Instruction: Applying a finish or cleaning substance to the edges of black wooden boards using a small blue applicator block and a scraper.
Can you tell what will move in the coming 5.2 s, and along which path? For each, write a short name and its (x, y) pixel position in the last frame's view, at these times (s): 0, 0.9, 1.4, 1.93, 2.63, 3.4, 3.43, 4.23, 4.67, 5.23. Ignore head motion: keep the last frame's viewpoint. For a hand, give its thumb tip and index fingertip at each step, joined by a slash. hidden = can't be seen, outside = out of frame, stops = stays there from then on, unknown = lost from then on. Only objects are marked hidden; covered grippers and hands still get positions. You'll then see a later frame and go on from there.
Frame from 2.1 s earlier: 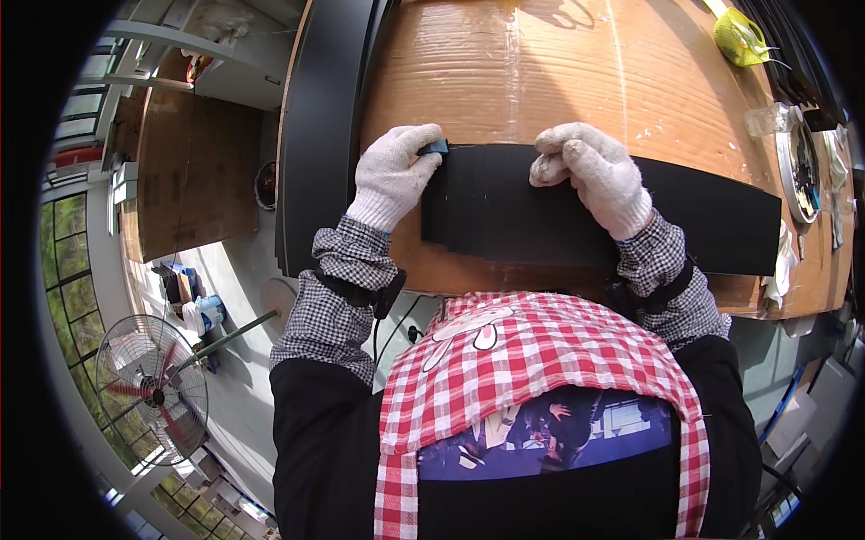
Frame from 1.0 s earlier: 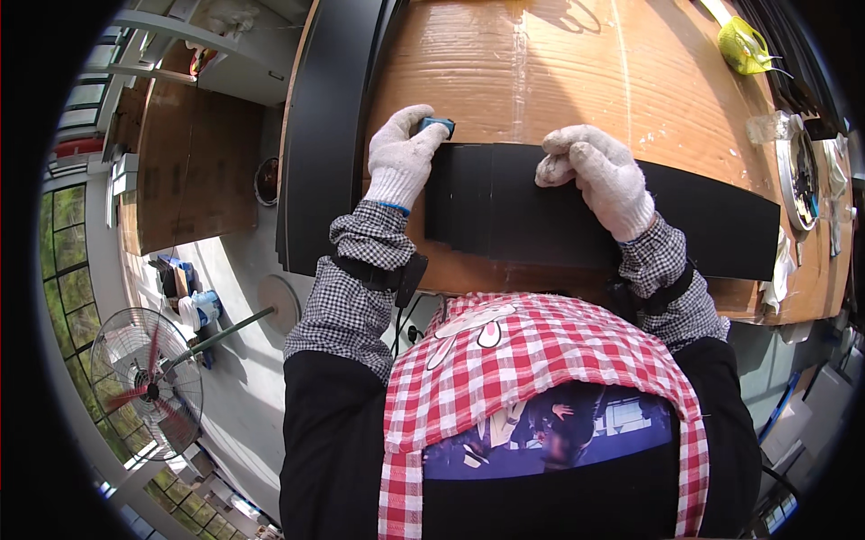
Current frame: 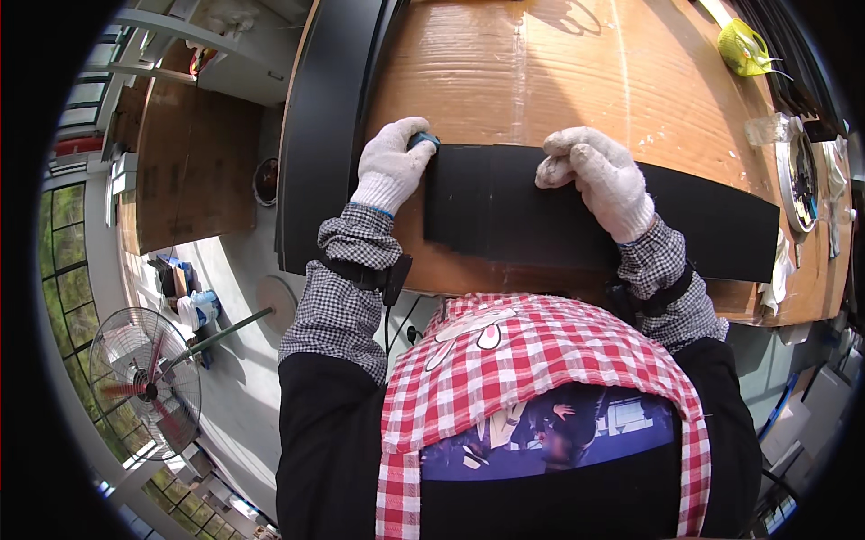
small blue applicator block: (424, 140) (416, 137) (424, 250) (419, 250) (425, 250) (414, 234) (417, 235) (456, 193) (567, 238) hidden
stack of curved black boards: (595, 216) (595, 216) (595, 216) (595, 216) (595, 216) (595, 216) (595, 216) (595, 216) (595, 216) (642, 199)
left hand: (425, 139)/(414, 123) (423, 139)/(410, 123) (427, 254)/(417, 232) (427, 259)/(417, 238) (435, 256)/(425, 237) (416, 238)/(402, 224) (418, 238)/(404, 224) (414, 183)/(438, 156) (528, 218)/(530, 176) (460, 177)/(412, 155)
right hand: (577, 146)/(550, 146) (579, 143)/(550, 143) (585, 138)/(555, 139) (584, 137)/(555, 136) (582, 137)/(555, 137) (582, 139)/(555, 139) (582, 139)/(555, 139) (547, 196)/(533, 171) (572, 256)/(567, 226) (762, 241)/(762, 241)

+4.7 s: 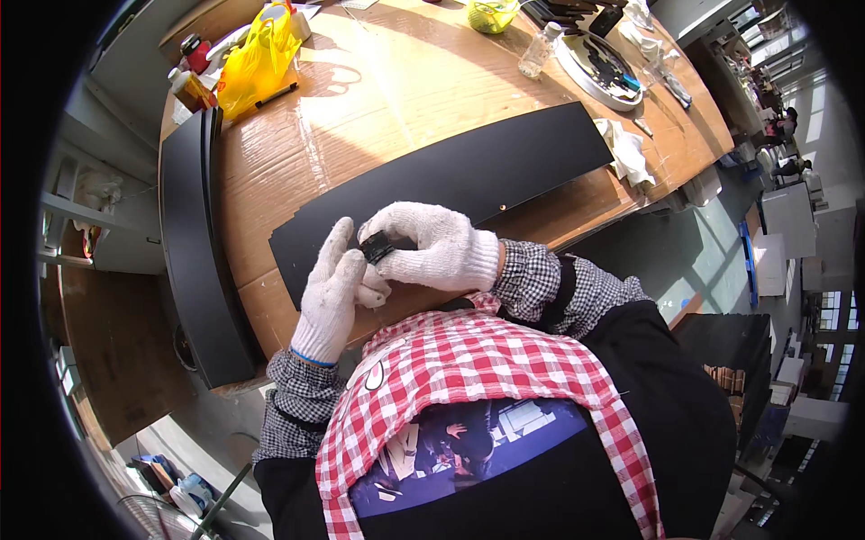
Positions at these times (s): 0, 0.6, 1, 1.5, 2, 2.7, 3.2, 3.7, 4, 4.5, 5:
stack of curved black boards: (446, 186) (469, 180) (474, 176) (441, 187) (422, 197) (424, 269) (422, 278) (427, 262) (433, 243) (415, 225) (405, 226)
left hand: (349, 253)/(344, 223) (302, 256)/(265, 260) (294, 260)/(277, 270) (286, 255)/(284, 264) (267, 271)/(275, 279) (295, 392)/(314, 384) (302, 396)/(323, 381) (286, 387)/(310, 373) (271, 331)/(296, 328) (260, 272)/(265, 300) (342, 330)/(284, 309)
right hand: (387, 258)/(374, 239) (598, 142)/(602, 143) (588, 126)/(581, 122) (552, 141)/(555, 150) (533, 130)/(544, 144) (490, 140)/(494, 149) (492, 102)/(484, 130) (496, 103)/(493, 123) (524, 110)/(530, 116) (533, 148)/(532, 106) (434, 214)/(426, 152)

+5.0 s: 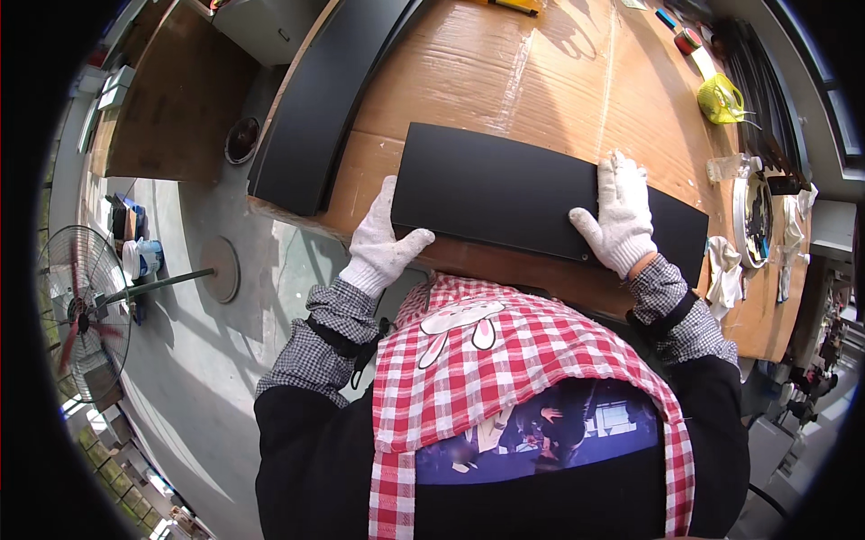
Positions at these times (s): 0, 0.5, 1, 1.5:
stack of curved black boards: (557, 202) (550, 204) (567, 212) (581, 217)
left hand: (426, 234)/(391, 175) (420, 227)/(399, 173) (402, 196)/(392, 160) (395, 193)/(385, 157)
right hand: (576, 211)/(609, 162) (506, 275)/(500, 212) (496, 237)/(524, 180) (549, 244)/(587, 198)

